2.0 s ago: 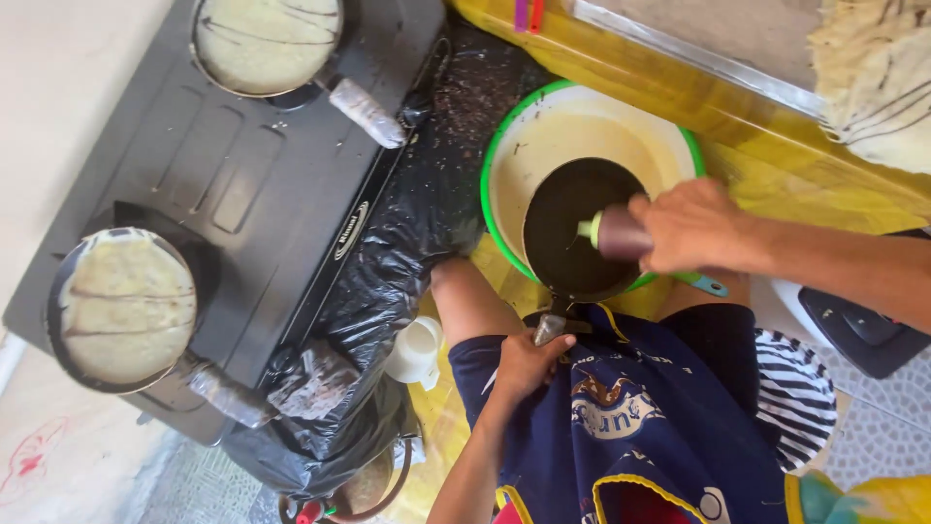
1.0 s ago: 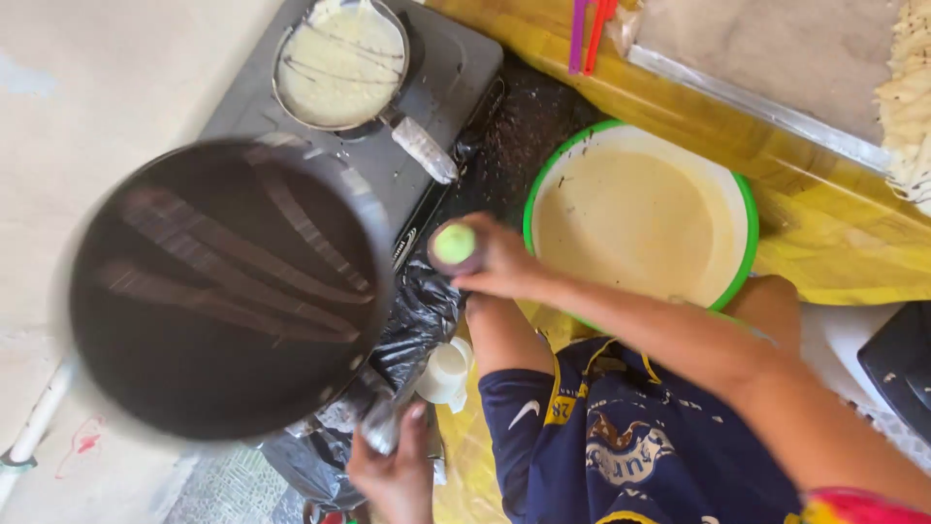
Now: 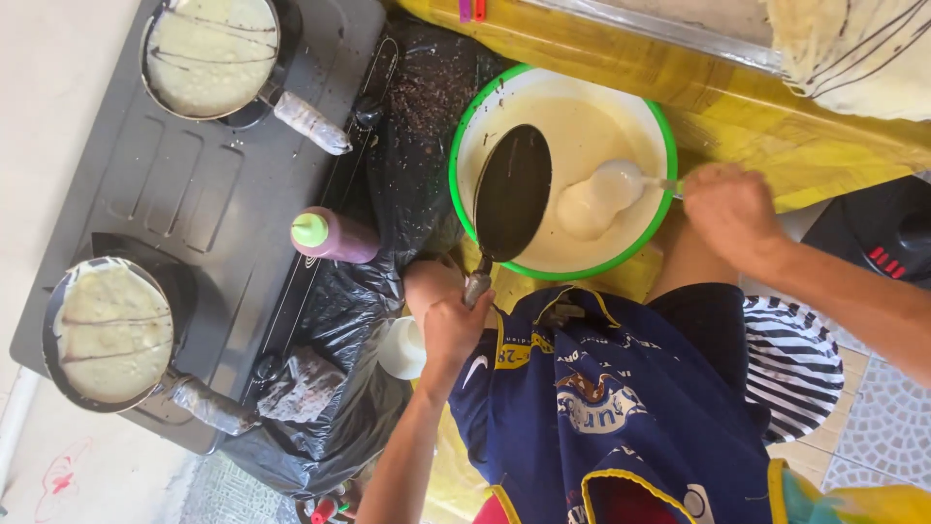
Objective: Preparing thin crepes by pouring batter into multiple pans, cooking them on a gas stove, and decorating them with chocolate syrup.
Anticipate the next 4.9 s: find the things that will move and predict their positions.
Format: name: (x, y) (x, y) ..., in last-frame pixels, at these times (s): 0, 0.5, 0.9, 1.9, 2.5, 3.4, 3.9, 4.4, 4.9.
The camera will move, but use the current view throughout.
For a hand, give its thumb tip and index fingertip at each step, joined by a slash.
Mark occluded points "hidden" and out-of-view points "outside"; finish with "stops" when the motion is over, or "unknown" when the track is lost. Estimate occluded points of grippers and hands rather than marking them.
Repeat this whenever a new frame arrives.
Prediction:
small black frying pan with wrapped handle: (512, 194) (522, 179) (488, 169) (572, 198) (582, 182) (557, 188) (538, 176) (490, 127) (258, 257)
small black frying pan with wrapped handle: (109, 335) (109, 335) (109, 335) (109, 335) (109, 335) (109, 335) (109, 335) (89, 341) (32, 253)
white ladle with green handle: (655, 183) (632, 190) (614, 142) (624, 180) (673, 141) (628, 244) (650, 260) stops
thin crepe with chocolate lines: (113, 333) (113, 333) (113, 333) (113, 333) (113, 333) (113, 333) (113, 333) (88, 342) (2, 266)
left hand: (490, 291)/(466, 318) (502, 255)/(486, 285) (475, 254)/(476, 281) (542, 268)/(526, 293) (540, 287)/(526, 308) (503, 277)/(478, 289) (503, 276)/(482, 283) (502, 265)/(509, 276) (292, 366)/(316, 374)
right hand: (727, 192)/(714, 205) (707, 227)/(696, 191) (699, 189)/(680, 160) (699, 231)/(692, 197) (755, 218)/(755, 172) (655, 264)/(650, 263) (546, 292)/(541, 265) (146, 431)/(181, 422) (236, 325)/(213, 341)

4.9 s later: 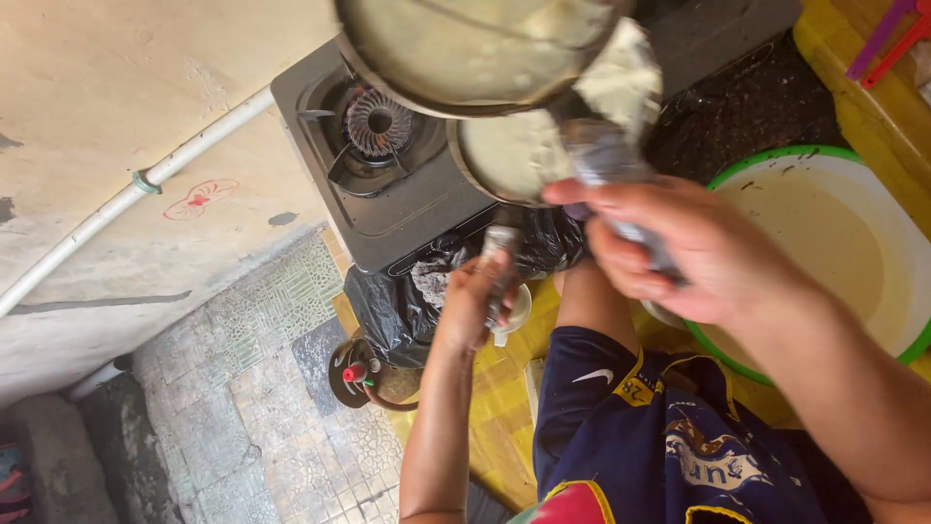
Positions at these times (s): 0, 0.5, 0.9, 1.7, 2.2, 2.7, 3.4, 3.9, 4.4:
small black frying pan with wrapped handle: (521, 148) (366, 119) stops
small black frying pan with wrapped handle: (480, 29) (768, 135) outside outside outside outside outside (707, 153) (715, 176)
thin crepe with chocolate lines: (480, 26) (766, 134) outside outside hidden hidden outside outside outside
left hand: (505, 256)/(510, 276) (382, 204)/(402, 256) (551, 51)/(550, 83) (683, 228)/(689, 273) (600, 322)/(613, 338) (666, 336)/(663, 352) outside/(929, 272) (671, 238)/(658, 254) (665, 321)/(652, 331)
right hand: (607, 204)/(553, 201) (833, 327)/(775, 311) (917, 388)/(858, 356) outside outside outside outside outside outside

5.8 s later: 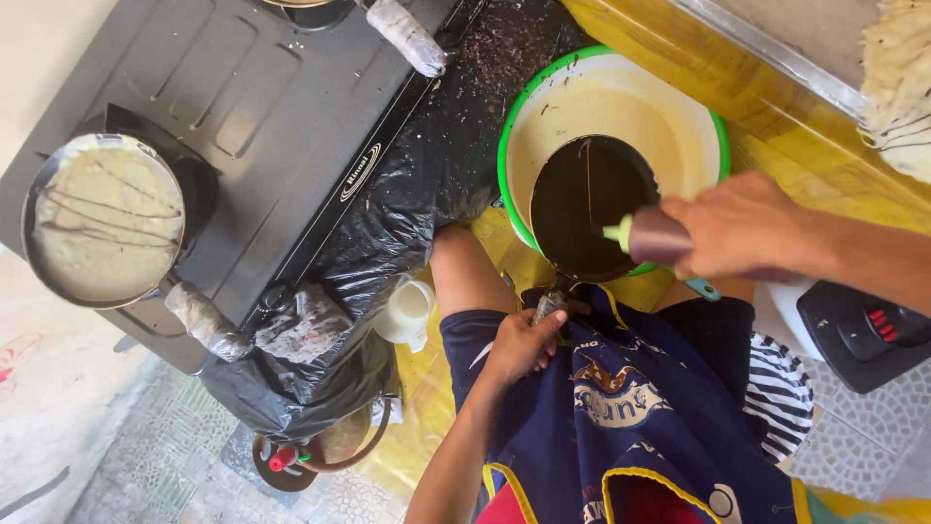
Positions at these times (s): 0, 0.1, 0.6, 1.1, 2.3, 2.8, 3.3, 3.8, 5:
small black frying pan with wrapped handle: (594, 208) (596, 208) (446, 150) outside (565, 181) (582, 159) (570, 139) (597, 121) (634, 160)
chocolate syrup squeeze bottle with green cap: (691, 242) (700, 229) (627, 133) (394, 167) stops
white ladle with green handle: (701, 287) (701, 287) (701, 287) (701, 287) (684, 221) (715, 218) (690, 159) (700, 156) (745, 176)
left hand: (563, 312)/(546, 339) (568, 310)/(550, 336) (466, 312)/(469, 334) outside (518, 294)/(506, 319) (520, 238)/(494, 266) (514, 218)/(510, 254) (563, 257)/(563, 276) (552, 252)/(526, 267)
right hand: (676, 263)/(674, 209) (690, 250)/(694, 204) (601, 171)/(624, 98) (373, 237)/(410, 141) (708, 246)/(709, 252) (802, 271)/(783, 235) (774, 231)/(758, 192) (797, 243)/(780, 198) (794, 258)/(795, 232)

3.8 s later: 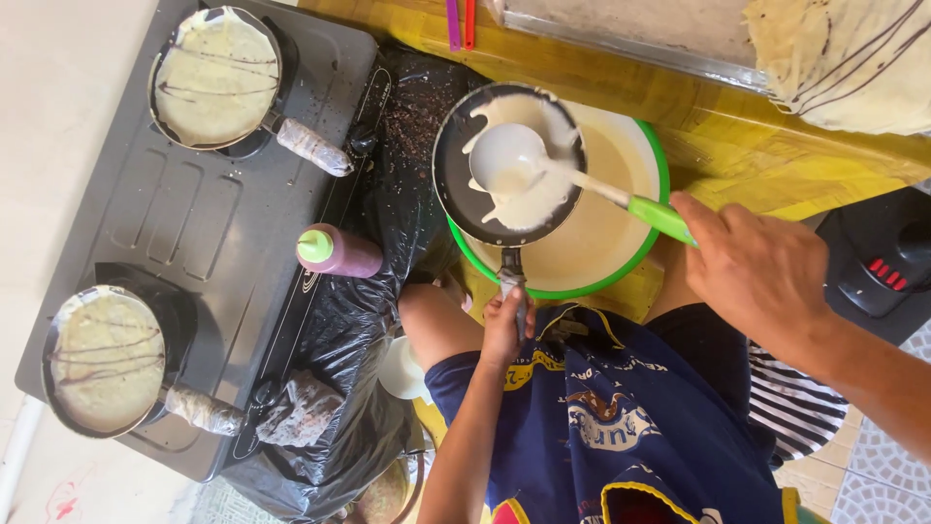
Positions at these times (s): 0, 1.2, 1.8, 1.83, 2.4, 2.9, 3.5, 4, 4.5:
small black frying pan with wrapped handle: (509, 163) (551, 189) (536, 200) (533, 203) (526, 198) (500, 210) (230, 76) (221, 93) (221, 93)
small black frying pan with wrapped handle: (217, 77) (217, 77) (217, 77) (217, 77) (217, 77) (221, 68) outside outside outside
white ladle with green handle: (586, 182) (666, 175) (628, 257) (625, 257) (625, 262) stops
thin crepe with chocolate lines: (217, 77) (217, 77) (217, 77) (217, 77) (217, 77) (227, 71) outside outside outside
left hand: (519, 289)/(526, 306) (506, 287)/(487, 307) (485, 292)/(461, 307) (485, 292)/(461, 308) (486, 286)/(466, 307) (503, 297)/(508, 322) (305, 133)/(329, 150) (389, 223)/(444, 222) (495, 274)/(528, 284)
right hand: (710, 236)/(679, 199) (735, 241)/(734, 214) (660, 286)/(647, 267) (659, 287)/(645, 268) (635, 281)/(637, 244) (291, 121)/(302, 149) (614, 105)/(574, 111) (826, 85)/(786, 74) outside

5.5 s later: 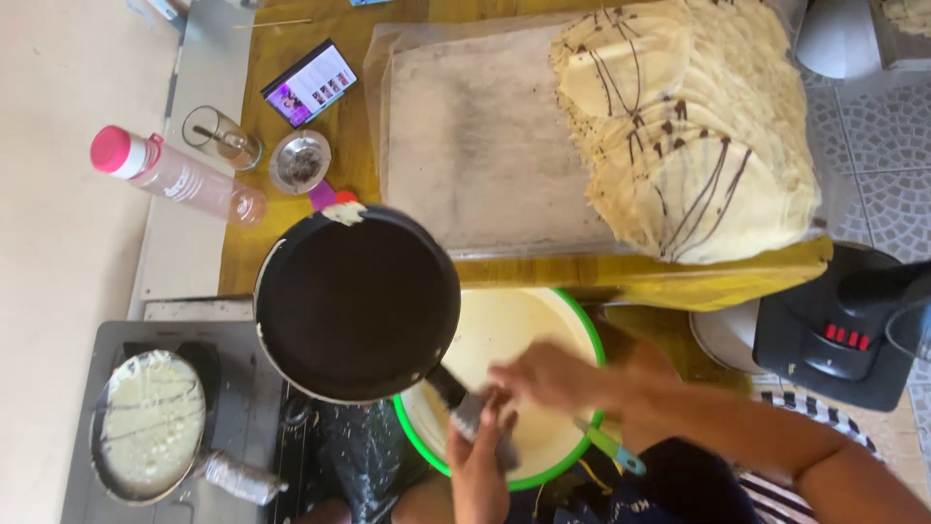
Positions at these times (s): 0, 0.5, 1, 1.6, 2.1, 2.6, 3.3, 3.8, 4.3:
small black frying pan with wrapped handle: (358, 303) (353, 357) (386, 325) outside outside (475, 501) outside (317, 501) (292, 481)
chocolate syrup squeeze bottle with green cap: (327, 514) (327, 514) (327, 514) (329, 500) (330, 487) (521, 439) (456, 468) outside hidden
thin crepe with chocolate lines: (623, 65) (600, 75) hidden hidden hidden hidden hidden hidden hidden
left hand: (491, 414)/(483, 389) (408, 412)/(417, 411) (463, 467)/(479, 477) outside outside outside outside unknown
right hand: (500, 343)/(513, 370) (596, 41)/(608, 35) unknown

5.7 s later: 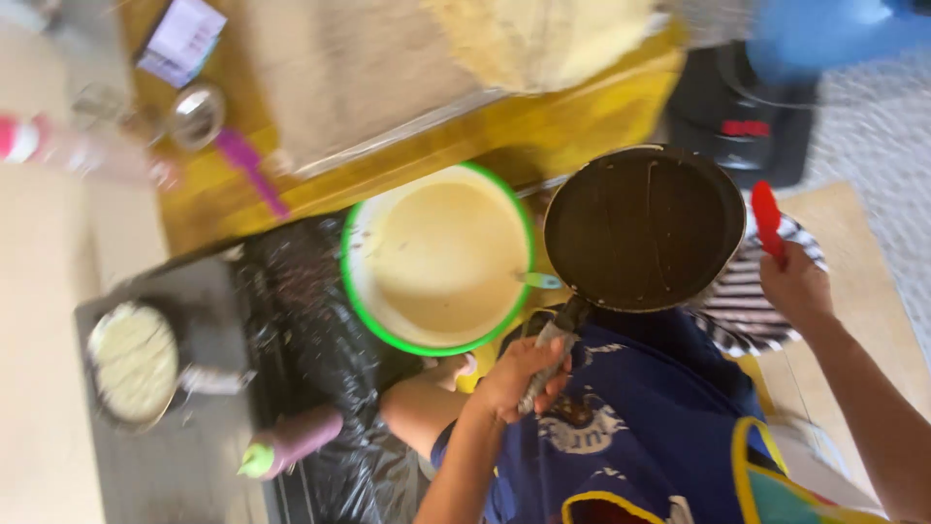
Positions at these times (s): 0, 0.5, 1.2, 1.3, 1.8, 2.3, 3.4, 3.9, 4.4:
small black frying pan with wrapped handle: (644, 229) (390, 369) (381, 340) (385, 336) (400, 301) (384, 298) (427, 290) (443, 270) (385, 289)
white ladle with green handle: (535, 278) (535, 278) (540, 275) (527, 269) (498, 249) (420, 279) (428, 267) (454, 233) (510, 270)
red plastic spatula: (768, 226) (309, 219) (263, 222) stops
left hand: (559, 341)/(565, 368) (450, 470)/(474, 503) (437, 427)/(450, 439) (444, 419)/(456, 442) (428, 389)/(422, 409) (405, 372)/(420, 392) (428, 352)/(445, 378) (459, 382)/(468, 394) (411, 394)/(398, 426)
right hand: (770, 260)/(771, 256) (347, 228)/(311, 217) (560, 265)/(570, 241) (551, 257)/(550, 238) (583, 218)/(550, 200) (523, 239)/(488, 240) (539, 259)/(498, 231) (566, 237)/(533, 206) (580, 260)/(561, 255)

